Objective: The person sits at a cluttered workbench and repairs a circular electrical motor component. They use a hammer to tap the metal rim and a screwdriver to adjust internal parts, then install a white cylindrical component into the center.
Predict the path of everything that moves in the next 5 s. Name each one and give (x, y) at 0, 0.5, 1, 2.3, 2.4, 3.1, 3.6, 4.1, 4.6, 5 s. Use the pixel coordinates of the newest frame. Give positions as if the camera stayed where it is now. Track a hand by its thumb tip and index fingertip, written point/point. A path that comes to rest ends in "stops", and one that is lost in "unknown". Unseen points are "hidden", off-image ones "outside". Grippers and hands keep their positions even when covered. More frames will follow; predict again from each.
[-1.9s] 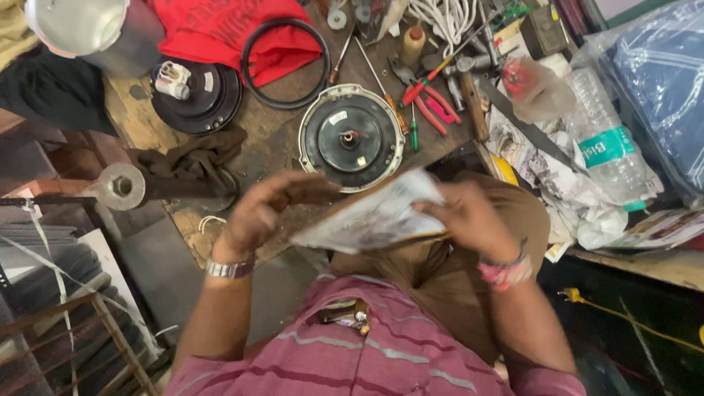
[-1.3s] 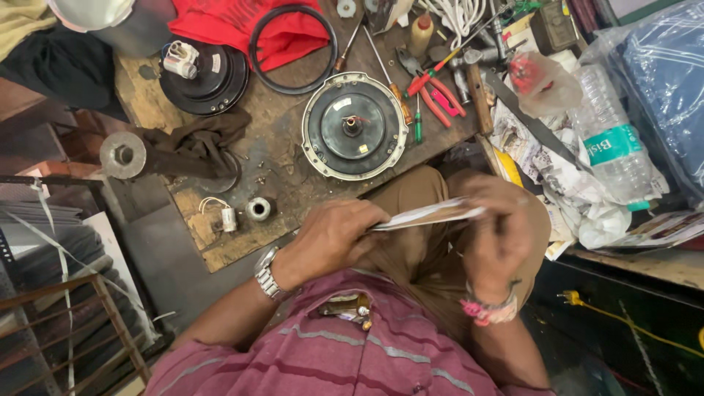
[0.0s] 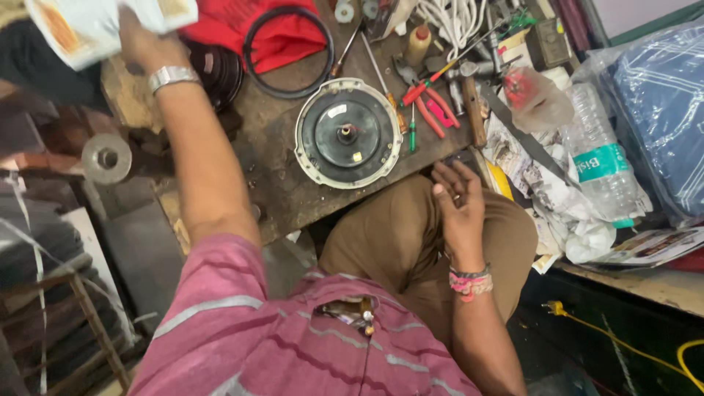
white printed packet: (104, 24) (114, 40) (114, 40) hidden hidden hidden hidden hidden hidden hidden
left hand: outside (244, 39)/(196, 19) (309, 101)/(309, 101) (329, 113)/(326, 106) (329, 112)/(328, 106) (311, 94)/(307, 86) (243, 130)/(243, 126) (241, 161)/(240, 168) (301, 137)/(295, 130) (356, 106)/(356, 101)
right hand: (438, 188)/(453, 163) (428, 181)/(444, 156) (408, 192)/(421, 191) (414, 157)/(419, 148) (414, 158)/(418, 149) (416, 157)/(420, 146) (418, 159)/(424, 146) (421, 162)/(424, 147) (410, 159)/(414, 148) (417, 147)/(420, 132)

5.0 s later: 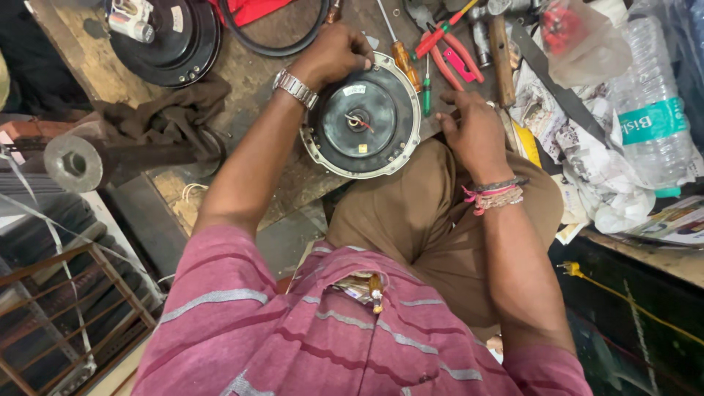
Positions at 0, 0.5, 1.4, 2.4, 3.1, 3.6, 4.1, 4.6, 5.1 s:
round motor with silver rim: (361, 117) (361, 111) (347, 118) (367, 92) stops
left hand: (368, 65)/(368, 57) (370, 60)/(365, 40) (303, 133)/(294, 119) (318, 120)/(304, 96) (235, 144)/(233, 146) (244, 137)/(243, 133) (239, 135)/(232, 125) (254, 150)/(255, 141) (264, 148)/(259, 141)
right hand: (441, 119)/(446, 100) (439, 122)/(443, 103) (418, 145)/(426, 133) (423, 131)/(426, 118) (436, 124)/(439, 112) (439, 128)/(443, 115) (439, 121)/(443, 109) (440, 128)/(445, 114) (446, 119)/(447, 112)

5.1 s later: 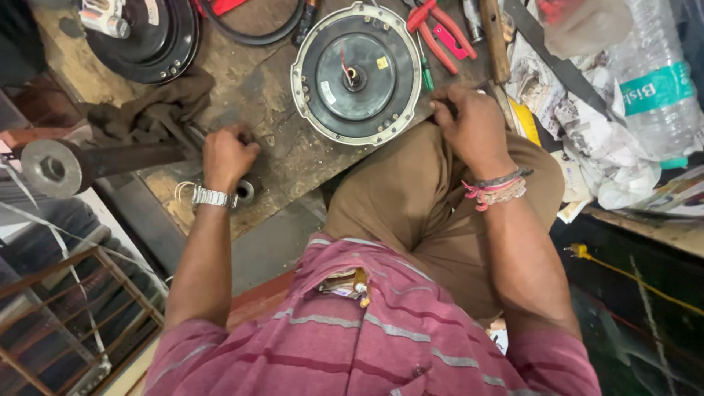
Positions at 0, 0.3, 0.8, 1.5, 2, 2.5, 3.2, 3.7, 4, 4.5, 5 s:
black rubber ring: (253, 13) (253, 13) (253, 13) (253, 13) (253, 13) (253, 13) (253, 13) (253, 13) (253, 13) outside outside
left hand: (253, 145)/(248, 138) (253, 133)/(247, 126) (273, 126)/(267, 118) (357, 125)/(354, 121) (293, 77)/(296, 70) (343, 30)/(350, 24) (371, 22)/(374, 21) (368, 26)/(374, 25) (373, 13)/(364, 10) outside (280, 41)/(276, 19)
right hand: (435, 105)/(436, 97) (424, 106)/(427, 97) (412, 117)/(410, 105) (388, 130)/(388, 111) (388, 134)/(387, 125) (389, 133)/(389, 125) (390, 127)/(404, 105) (391, 127)/(401, 112) stops

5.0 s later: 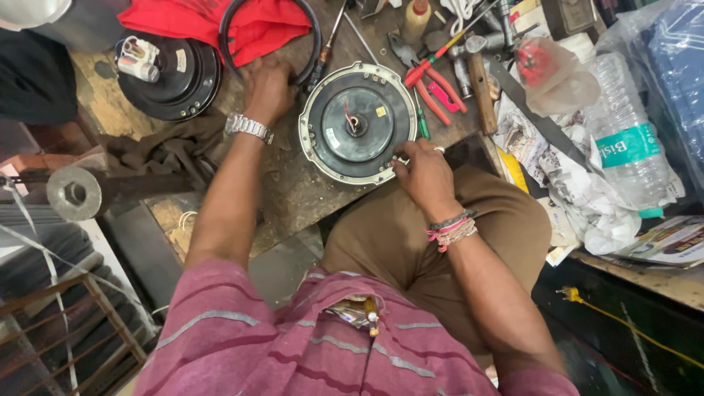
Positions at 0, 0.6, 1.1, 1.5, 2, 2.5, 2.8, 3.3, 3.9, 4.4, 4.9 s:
black-handled screwdriver: (323, 55) (323, 55) (323, 55) (323, 55) (323, 55) (324, 55) (322, 112) (517, 127) (506, 128) (512, 130) (477, 115)
left hand: (291, 89)/(289, 71) outside (269, 83)/(266, 80) (311, 105)/(307, 111) (311, 80)/(298, 76) (316, 65)/(302, 73) (311, 128)/(310, 114) (359, 138)/(319, 105) (374, 123)/(380, 92) (359, 117)/(308, 50) (373, 119)/(364, 86)
right hand: (393, 164)/(398, 154) (392, 166)/(396, 154) (402, 155)/(407, 144) (426, 143)/(434, 129) (420, 148)/(434, 114) (423, 147)/(435, 115) (420, 144)/(425, 120) (495, 126)/(516, 115) (481, 129)/(570, 122) (489, 133)/(573, 123) (460, 117)/(521, 89)

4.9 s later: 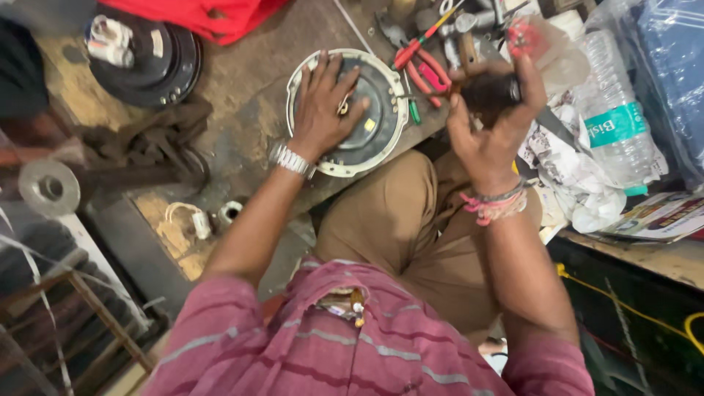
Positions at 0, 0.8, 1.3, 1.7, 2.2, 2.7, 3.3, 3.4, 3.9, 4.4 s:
black-handled screwdriver: (473, 92) (457, 91) (428, 83) (421, 83) (420, 88) (411, 90) (417, 85) (415, 85) (415, 80) (424, 94)
right hand: (455, 99)/(518, 67) (448, 104)/(478, 71) (421, 106)/(419, 61) (402, 102)/(401, 53) (399, 101)/(418, 47) (400, 95)/(415, 52) (415, 102)/(415, 68) (415, 99)/(411, 69) (412, 89)/(419, 59) (416, 93)/(431, 59)

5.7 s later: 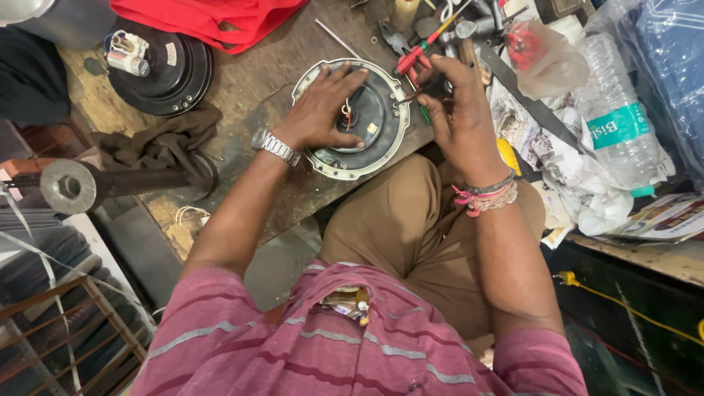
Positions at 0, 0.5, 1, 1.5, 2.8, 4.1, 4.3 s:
black-handled screwdriver: (431, 88) (468, 84) (448, 91) (443, 93) (422, 66) (403, 76) (405, 73)
left hand: (360, 145)/(365, 71) (362, 122)/(330, 77) (369, 116)/(358, 78) stops
right hand: (422, 97)/(436, 57) (460, 87)/(495, 55) (439, 97)/(474, 59) (434, 97)/(463, 61) (406, 71)/(423, 13) (389, 91)/(392, 35) (387, 99)/(402, 40)

